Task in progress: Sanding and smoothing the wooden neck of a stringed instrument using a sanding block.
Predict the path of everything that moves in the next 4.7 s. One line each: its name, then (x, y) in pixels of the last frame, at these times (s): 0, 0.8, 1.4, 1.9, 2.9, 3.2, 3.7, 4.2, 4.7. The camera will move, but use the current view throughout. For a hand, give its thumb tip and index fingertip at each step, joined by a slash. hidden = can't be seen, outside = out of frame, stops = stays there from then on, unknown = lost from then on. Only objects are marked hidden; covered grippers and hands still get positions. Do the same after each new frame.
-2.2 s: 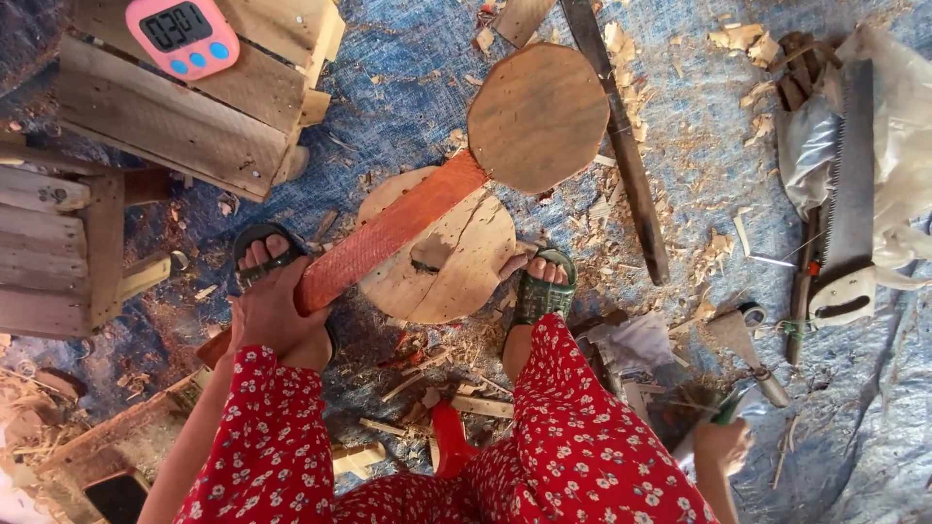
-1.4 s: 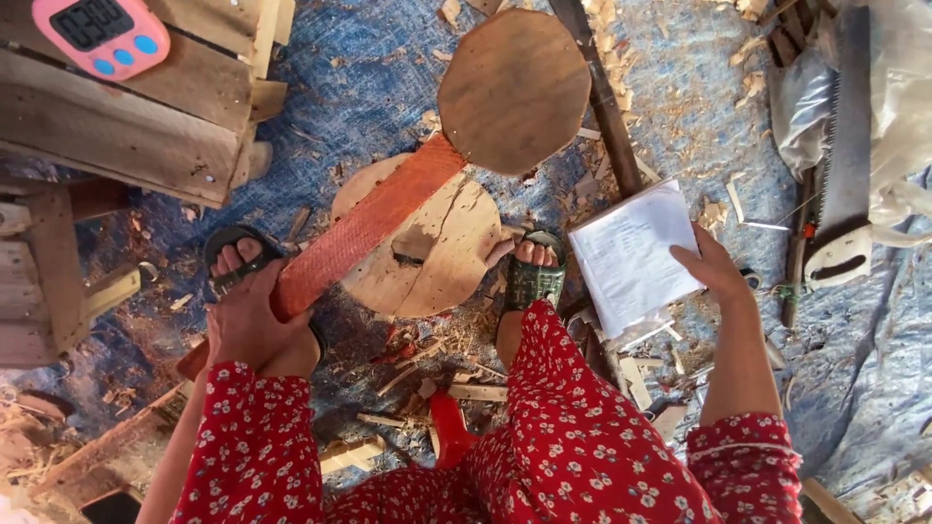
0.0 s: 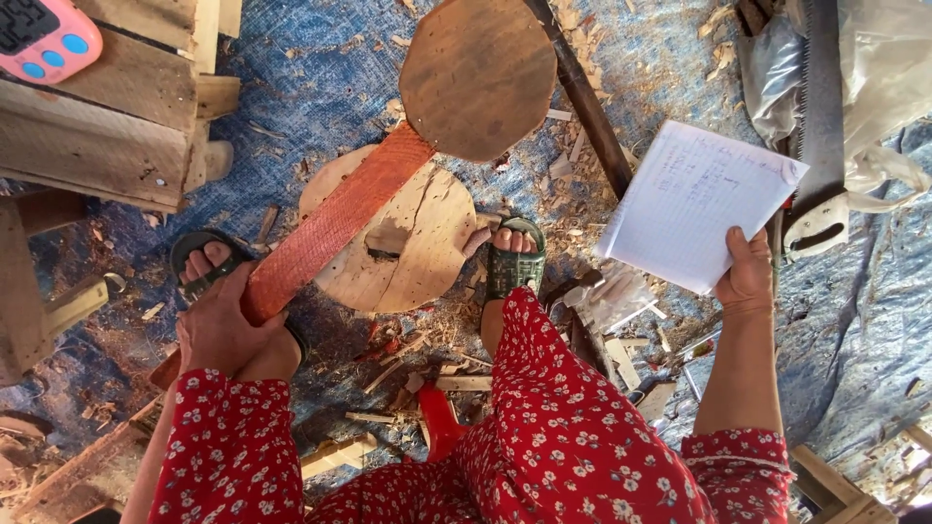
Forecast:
wooden stringed instrument with red neck: (379, 173) (380, 172) (379, 172) (379, 174) (381, 174) (379, 174) (384, 173) (383, 190) (377, 195)
white notebook: (696, 205) (685, 205) (684, 204) (683, 204) (682, 207) (681, 208) (666, 202) (708, 287) hidden
left hand: (282, 315)/(255, 266) (281, 317)/(257, 265) (283, 316)/(257, 265) (282, 316)/(257, 267) (283, 316)/(257, 267) (280, 318)/(253, 268) (287, 319)/(255, 264) (291, 331)/(259, 280) (292, 337)/(259, 280)
right hand: (731, 233)/(741, 213) (719, 230)/(728, 209) (718, 230)/(729, 206) (717, 230)/(727, 209) (717, 231)/(726, 211) (713, 231)/(723, 210) (701, 226)/(707, 211) (731, 306)/(749, 294) (736, 361)/(741, 364)

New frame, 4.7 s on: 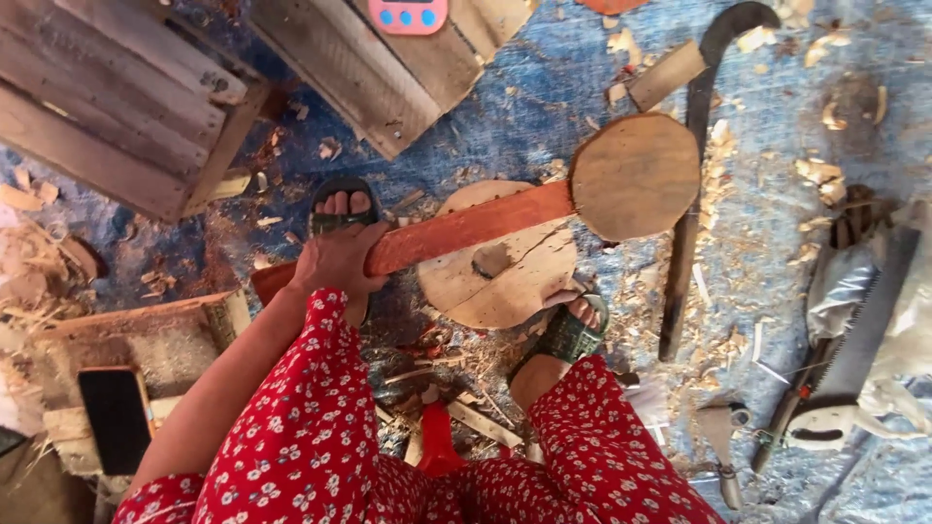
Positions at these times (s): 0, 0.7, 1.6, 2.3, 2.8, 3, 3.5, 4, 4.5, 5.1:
small folded sandpaper piece: (559, 298) (559, 298) (590, 183) (595, 170) (598, 159) (602, 124) (642, 132) (677, 114) (642, 104) hidden
right hand: (700, 492)/(703, 497) (590, 288)/(591, 272) (607, 186)/(609, 178) (630, 145)/(631, 139) (610, 152)/(618, 132) (582, 149)/(593, 141) (661, 121)/(668, 110) (654, 130)/(664, 129) (628, 129)/(637, 122) (624, 178)/(628, 165)

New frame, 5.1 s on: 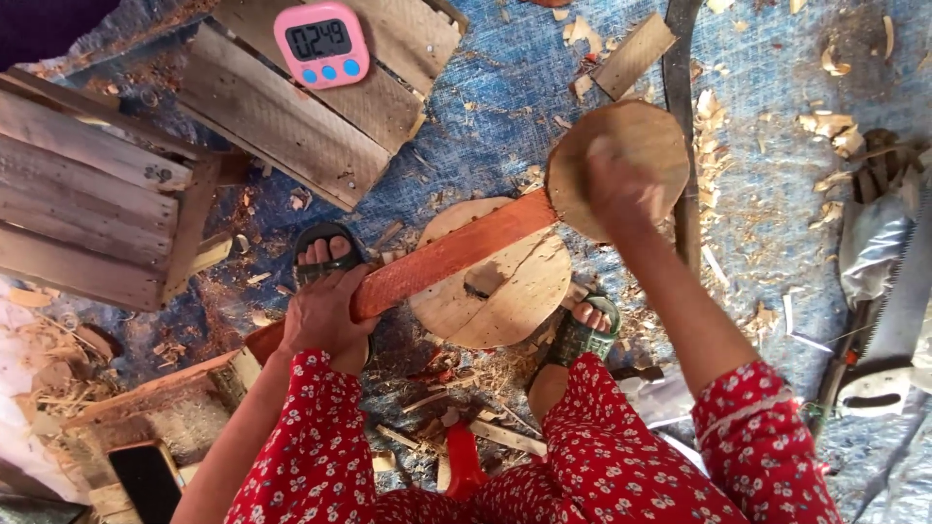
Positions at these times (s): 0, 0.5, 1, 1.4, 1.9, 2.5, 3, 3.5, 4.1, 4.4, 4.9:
small folded sandpaper piece: hidden hidden (600, 206) (641, 173) (691, 157) (676, 166) hidden hidden hidden (641, 71) (659, 117)
right hand: (609, 166)/(611, 152) (574, 134)/(575, 141) (604, 209)/(616, 190) (636, 183)/(650, 189) (669, 175)/(672, 181) (657, 202)/(662, 205) (641, 217)/(647, 218) (641, 199)/(639, 210) (582, 168)/(582, 146) (622, 102)/(630, 91) (633, 122)/(641, 113)

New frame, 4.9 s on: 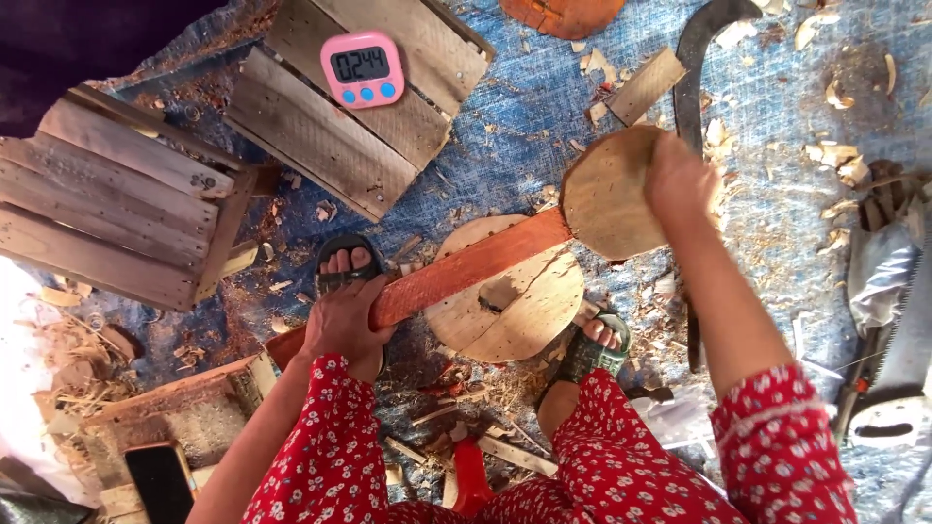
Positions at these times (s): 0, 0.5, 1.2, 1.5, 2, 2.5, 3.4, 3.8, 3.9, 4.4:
small folded sandpaper piece: (673, 155) (689, 202) (575, 312) hidden hidden hidden hidden hidden hidden hidden
right hand: (649, 158)/(658, 150) (677, 217)/(679, 225) (567, 324)/(574, 322) (532, 363)/(544, 364) (675, 220)/(683, 228) (676, 202)/(689, 204) (603, 165)/(608, 168) (581, 163)/(582, 159) (579, 173)/(579, 155) (602, 207)/(604, 185)

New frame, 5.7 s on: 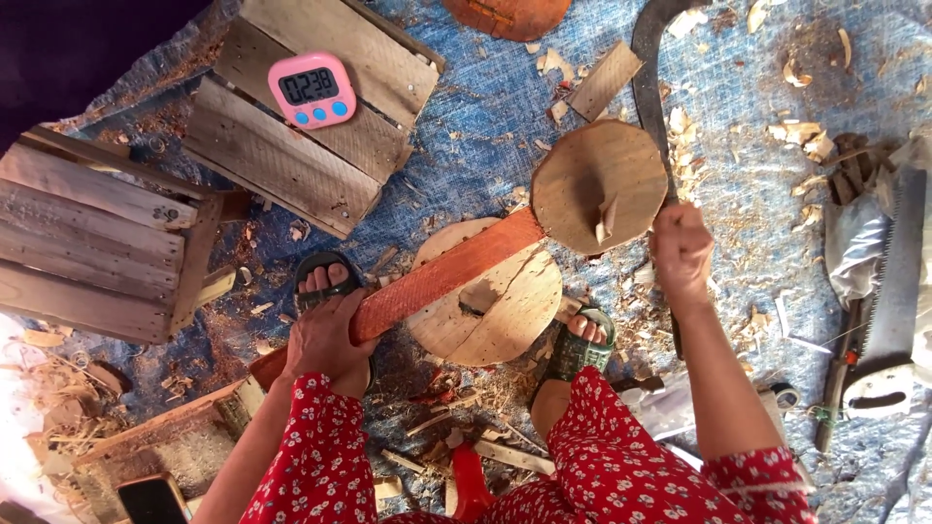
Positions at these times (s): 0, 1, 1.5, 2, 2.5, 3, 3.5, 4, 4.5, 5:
small folded sandpaper piece: (606, 220) (608, 214) (618, 206) (619, 200) (631, 211) (655, 179) (659, 176) (658, 183) hidden hidden
right hand: (660, 220)/(652, 236) (598, 234)/(609, 198) (641, 212)/(654, 186) (623, 223)/(621, 196) (636, 224)/(635, 206) (658, 188)/(658, 185) (659, 196)/(660, 199) (650, 202)/(651, 202) (636, 198)/(650, 182) (607, 148)/(611, 133)

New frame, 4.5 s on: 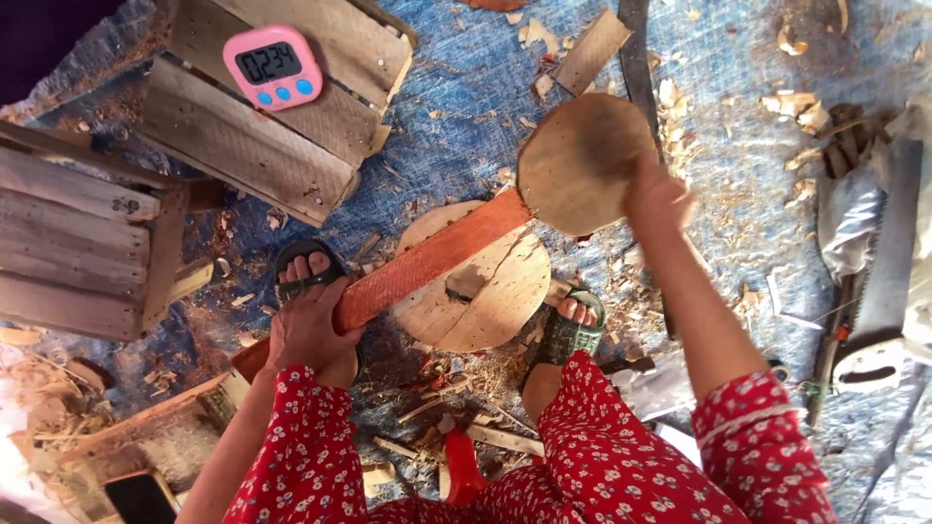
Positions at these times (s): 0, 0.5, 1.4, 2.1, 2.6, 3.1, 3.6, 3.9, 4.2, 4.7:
small folded sandpaper piece: hidden hidden hidden hidden hidden hidden hidden hidden (518, 234) (615, 183)
right hand: (629, 179)/(644, 161) (598, 126)/(602, 110) (555, 168)/(548, 152) (606, 116)/(601, 99) (586, 151)/(585, 148) (609, 196)/(604, 194) (612, 193)/(621, 189) (560, 249)/(549, 226) (527, 256)/(519, 210) (600, 201)/(608, 193)

